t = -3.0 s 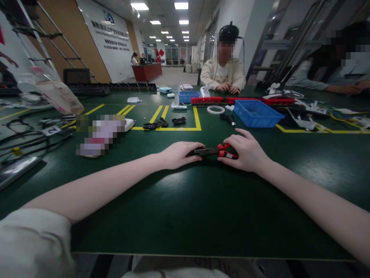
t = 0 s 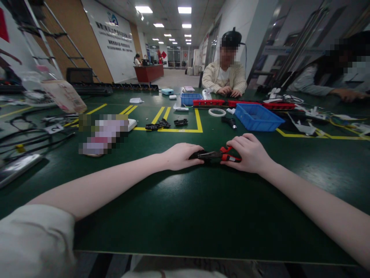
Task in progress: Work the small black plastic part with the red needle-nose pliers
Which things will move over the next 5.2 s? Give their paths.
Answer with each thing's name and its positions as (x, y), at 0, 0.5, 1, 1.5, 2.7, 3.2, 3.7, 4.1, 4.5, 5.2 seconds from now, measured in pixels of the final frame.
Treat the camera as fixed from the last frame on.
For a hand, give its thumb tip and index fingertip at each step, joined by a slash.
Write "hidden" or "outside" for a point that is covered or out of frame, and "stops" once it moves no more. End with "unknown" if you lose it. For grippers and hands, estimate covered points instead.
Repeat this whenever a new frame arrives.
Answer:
left hand: (203, 163)/(204, 156) (203, 164)/(204, 156) (202, 164)/(205, 154) (202, 164)/(207, 153) (204, 164)/(204, 155) (202, 159)/(203, 142) (202, 158)/(202, 140) (202, 159)/(203, 137) (202, 162)/(202, 143) (201, 166)/(195, 147)
right hand: (222, 161)/(226, 148) (222, 163)/(225, 151) (220, 163)/(225, 156) (220, 164)/(226, 152) (220, 163)/(224, 152) (220, 161)/(225, 151) stops

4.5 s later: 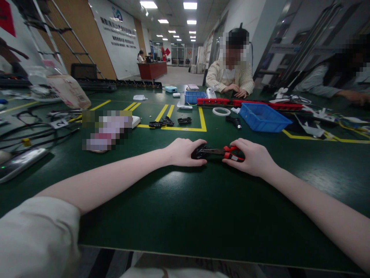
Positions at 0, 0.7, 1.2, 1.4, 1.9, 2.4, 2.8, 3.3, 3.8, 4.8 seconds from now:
left hand: (206, 162)/(206, 143) (204, 166)/(199, 146) (205, 164)/(198, 145) (206, 166)/(205, 144) (209, 165)/(207, 143) (208, 164)/(208, 143) (207, 164)/(209, 143) (208, 165)/(211, 142) (207, 172)/(211, 147) (207, 174)/(210, 153)

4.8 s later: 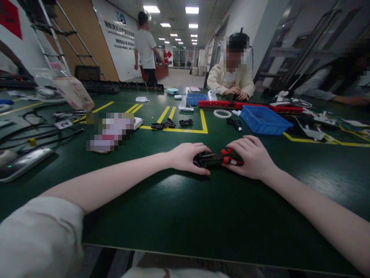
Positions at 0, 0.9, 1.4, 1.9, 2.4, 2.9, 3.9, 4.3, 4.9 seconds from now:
right hand: (225, 163)/(227, 149) (225, 167)/(225, 157) (224, 167)/(225, 158) (224, 167)/(226, 155) (224, 166)/(226, 156) (224, 167)/(226, 157) (224, 166)/(226, 156) (225, 166)/(225, 155) (223, 165)/(227, 152)

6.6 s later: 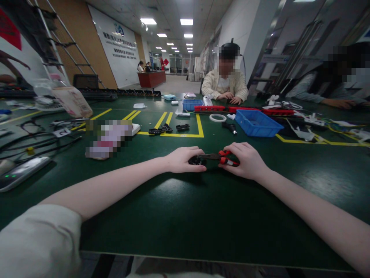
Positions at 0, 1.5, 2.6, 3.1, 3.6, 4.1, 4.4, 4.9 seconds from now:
left hand: (206, 169)/(205, 160) (206, 173)/(205, 161) (204, 177)/(208, 160) stops

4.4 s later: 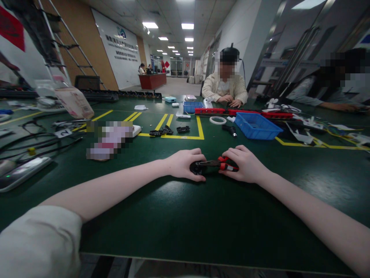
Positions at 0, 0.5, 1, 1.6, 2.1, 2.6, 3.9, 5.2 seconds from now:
red-handled needle-nose pliers: (219, 164) (219, 164) (219, 162) (219, 163) (221, 162) (221, 164) (223, 157) (231, 152)
left hand: (205, 182)/(205, 166) (205, 182)/(206, 166) (207, 177)/(205, 165) (205, 181)/(209, 162) (207, 174)/(207, 163) (204, 181)/(208, 164) (204, 176)/(211, 149) (192, 167)/(198, 161)
right hand: (220, 171)/(222, 161) (220, 171)/(222, 161) (221, 170)/(223, 160) (220, 171)/(223, 160) (221, 170)/(223, 160) (221, 171)/(222, 160) (224, 163)/(224, 148) (238, 161)/(237, 146)

